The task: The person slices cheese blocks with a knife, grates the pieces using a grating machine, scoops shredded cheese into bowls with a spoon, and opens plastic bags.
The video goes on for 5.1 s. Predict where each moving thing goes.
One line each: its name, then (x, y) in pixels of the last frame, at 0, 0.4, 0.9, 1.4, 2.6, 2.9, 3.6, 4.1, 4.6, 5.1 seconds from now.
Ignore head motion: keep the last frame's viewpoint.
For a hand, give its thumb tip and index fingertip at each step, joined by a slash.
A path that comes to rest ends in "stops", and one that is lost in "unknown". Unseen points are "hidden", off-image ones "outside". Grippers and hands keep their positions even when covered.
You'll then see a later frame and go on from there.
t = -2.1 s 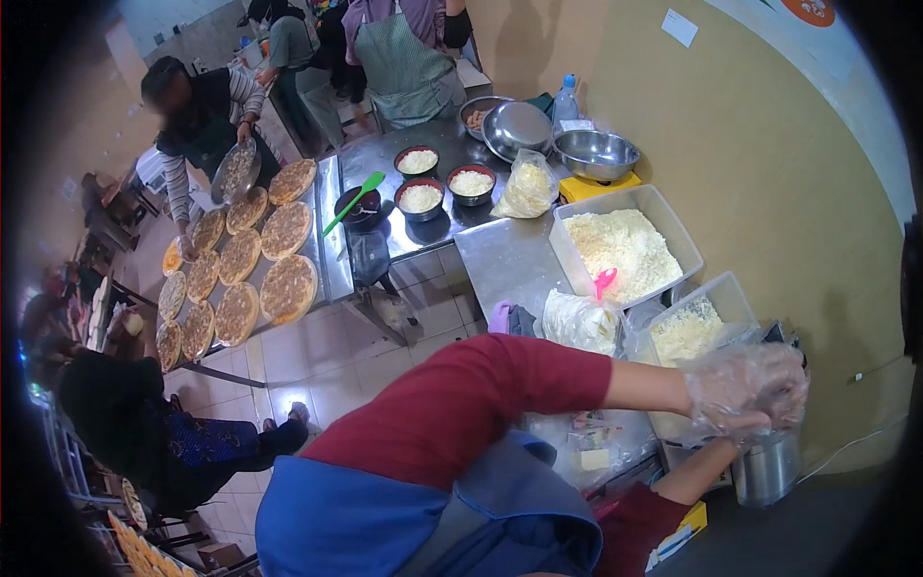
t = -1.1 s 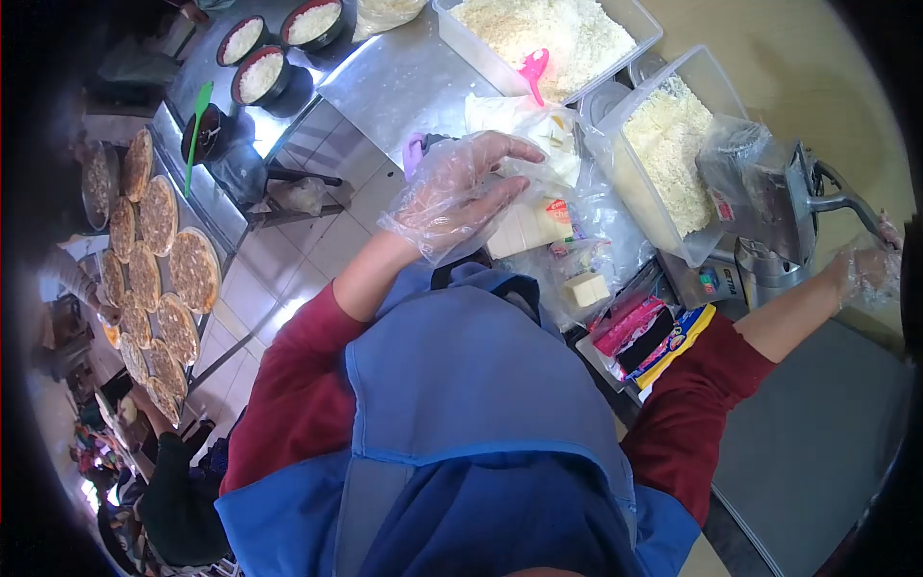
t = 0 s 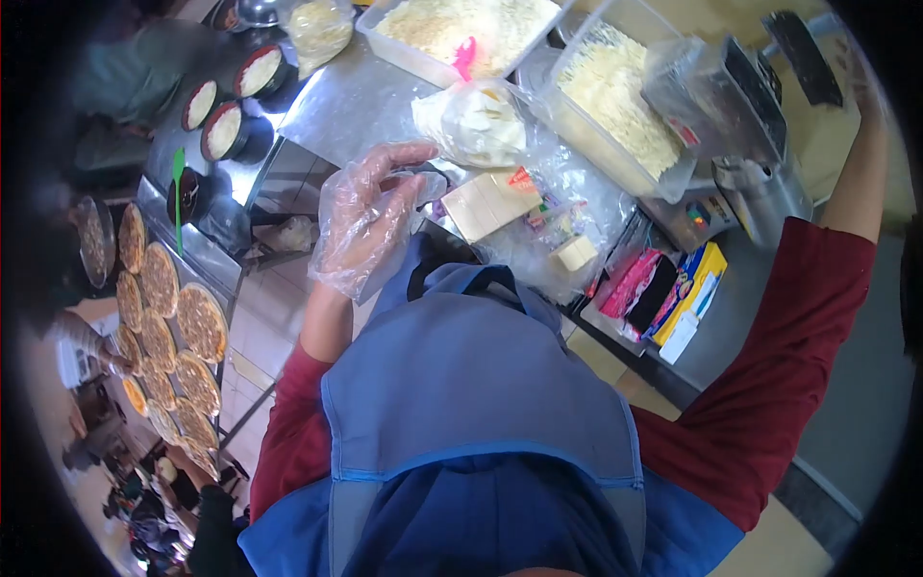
grating machine pusher lever: (815, 50) (808, 58) (808, 58) (808, 58) (808, 58) (808, 58) (808, 58) (802, 64) (788, 83) (786, 87)
small cheese block: (575, 252) (575, 252) hidden hidden (599, 235) (641, 234) (768, 77) (763, 65) hidden hidden
clear plastic wrapper with red marks: (548, 245) (548, 245) (548, 245) (541, 229) (554, 225) (563, 199) (476, 134) (425, 99) (426, 71) (432, 113)
small cheese scrap: hidden hidden hidden hidden hidden (563, 177) (427, 107) (356, 91) (356, 79) (371, 107)
left hand: (418, 180)/(430, 153) (457, 167)/(467, 145) (495, 201)/(500, 177) (536, 244)/(545, 223) (554, 210)/(567, 197) (549, 186)/(560, 182) (415, 147)/(423, 133) (358, 126)/(395, 105) (368, 119)/(401, 95) (358, 158)/(371, 144)

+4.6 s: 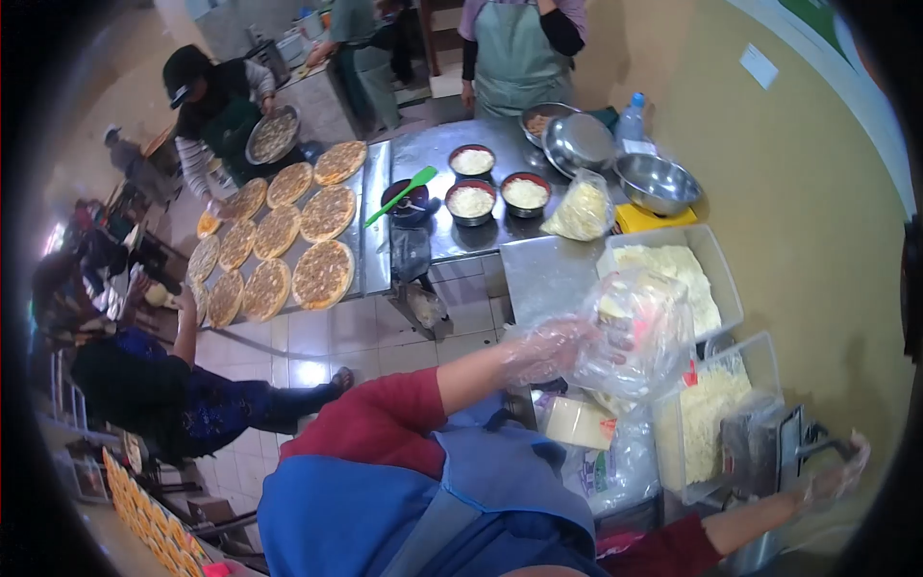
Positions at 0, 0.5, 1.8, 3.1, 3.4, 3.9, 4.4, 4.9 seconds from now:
grating machine pusher lever: (822, 444) (815, 448) (796, 451) (789, 450) (792, 447) (793, 452) (789, 448) (820, 449)
clear plastic wrapper with red marks: (637, 332) (604, 345) (627, 371) (613, 306) (583, 269) (580, 259) (609, 267) (621, 332)
small cheese scrap: (611, 307) (591, 317) (622, 347) (620, 307) (587, 271) (574, 257) (597, 268) (600, 300)
left hand: (603, 337)/(618, 333) (561, 338)/(571, 337) (613, 365)/(617, 352) (606, 330)/(617, 312) (566, 289)/(575, 290) (553, 275)/(569, 269) (581, 290)/(591, 277) (574, 313)/(579, 310)
right hand: (859, 458)/(854, 440) (842, 459)/(833, 450) (811, 481)/(805, 463) (784, 486)/(774, 469) (778, 485)/(769, 470) (803, 484)/(790, 469) (787, 485)/(773, 469) (856, 463)/(846, 454)

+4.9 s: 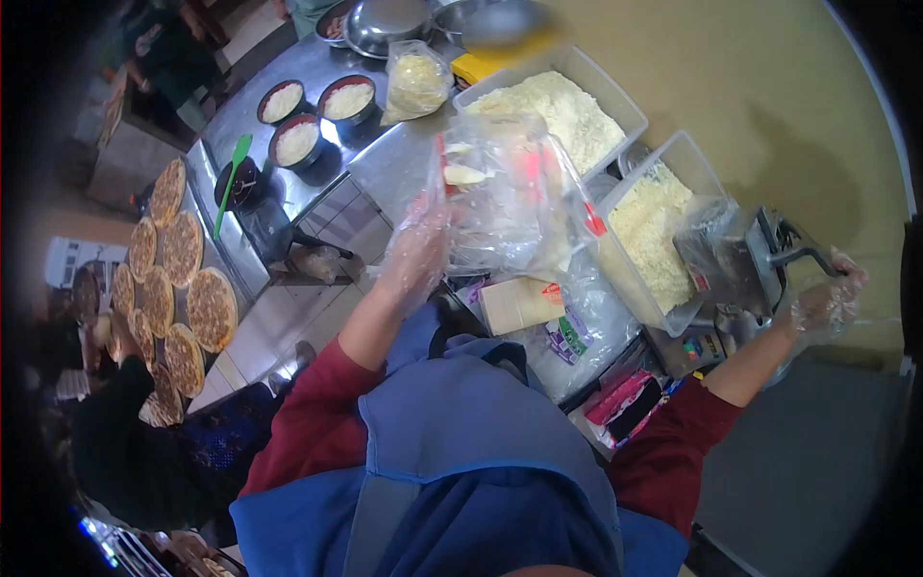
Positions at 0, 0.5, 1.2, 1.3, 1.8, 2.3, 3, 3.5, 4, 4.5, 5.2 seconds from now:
grating machine pusher lever: (800, 252) (814, 237) (821, 223) stops
clear plastic wrapper with red marks: (512, 195) (547, 213) (641, 269) (647, 278) (633, 314) (631, 282) (607, 286) (593, 295) (500, 177) (541, 223) (536, 256)
small cheese scrap: (464, 175) (506, 190) (629, 248) (638, 266) (660, 286) hidden hidden hidden hidden hidden hidden
left hand: (439, 207)/(447, 196) (494, 208)/(497, 202) (598, 253)/(596, 226) (604, 268)/(602, 244) (624, 289)/(621, 290) (587, 260)/(591, 256) (584, 257)/(583, 247) (574, 275)/(574, 265) (473, 160)/(474, 144) (509, 204)/(508, 175) (500, 221)/(509, 212)
right hand: (854, 275)/(836, 261) (880, 205)/(883, 200) (623, 285)/(646, 247) (621, 290)/(653, 253) (645, 290)/(660, 279) (736, 294)/(736, 286) (615, 273)/(629, 254) (622, 269)/(627, 263) (621, 243)/(622, 243) (571, 226)/(579, 205) (565, 218)/(573, 213)

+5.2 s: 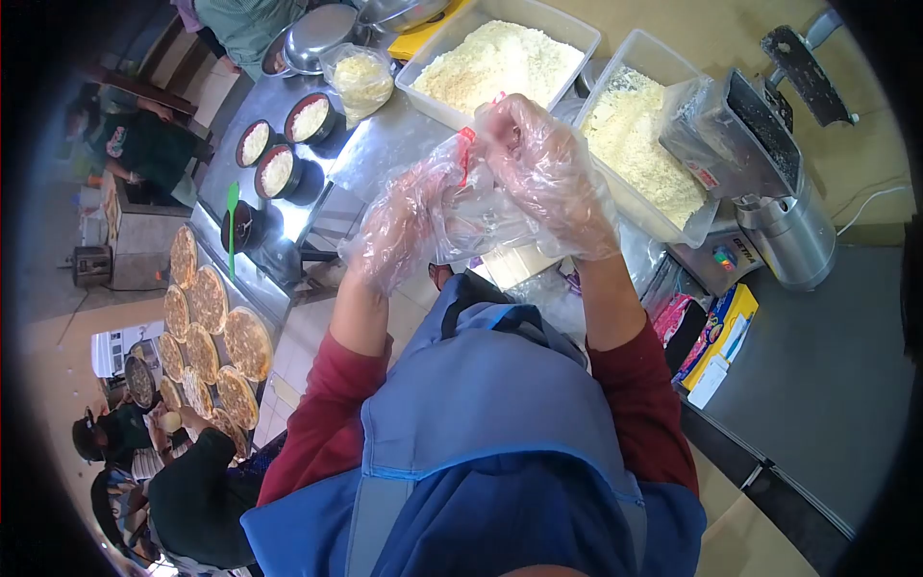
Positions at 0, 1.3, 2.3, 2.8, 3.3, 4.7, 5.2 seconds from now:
grating machine pusher lever: (808, 65) (808, 65) (808, 65) (808, 65) (808, 65) (808, 65) (798, 89)
clear plastic wrapper with red marks: (479, 195) (474, 193) (471, 153) (526, 164) (532, 168) (400, 150) (413, 167)
left hand: (429, 174)/(448, 163) (424, 168)/(435, 149) (415, 139)/(423, 127) (423, 107)/(431, 83) unknown
right hand: (486, 145)/(496, 137) (489, 164)/(490, 144) (465, 248)/(467, 212) (518, 199)/(520, 184) (581, 170)/(568, 162) unknown

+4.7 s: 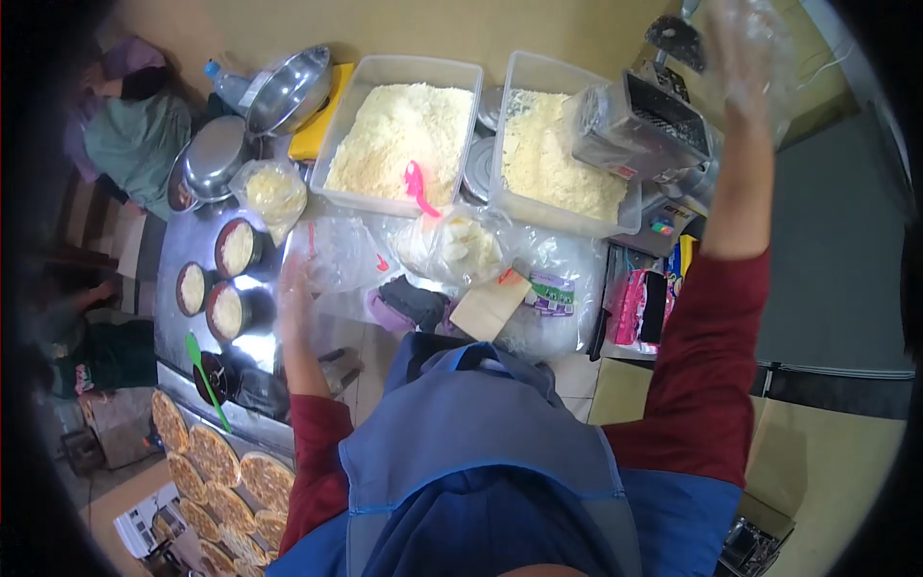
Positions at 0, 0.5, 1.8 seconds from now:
grating machine pusher lever: (681, 38) (685, 61) (666, 109)
left hand: (306, 267)/(300, 247) (320, 270)/(304, 267) (376, 280)/(360, 265)
right hand: (695, 5)/outside outside (709, 153)/(674, 148)

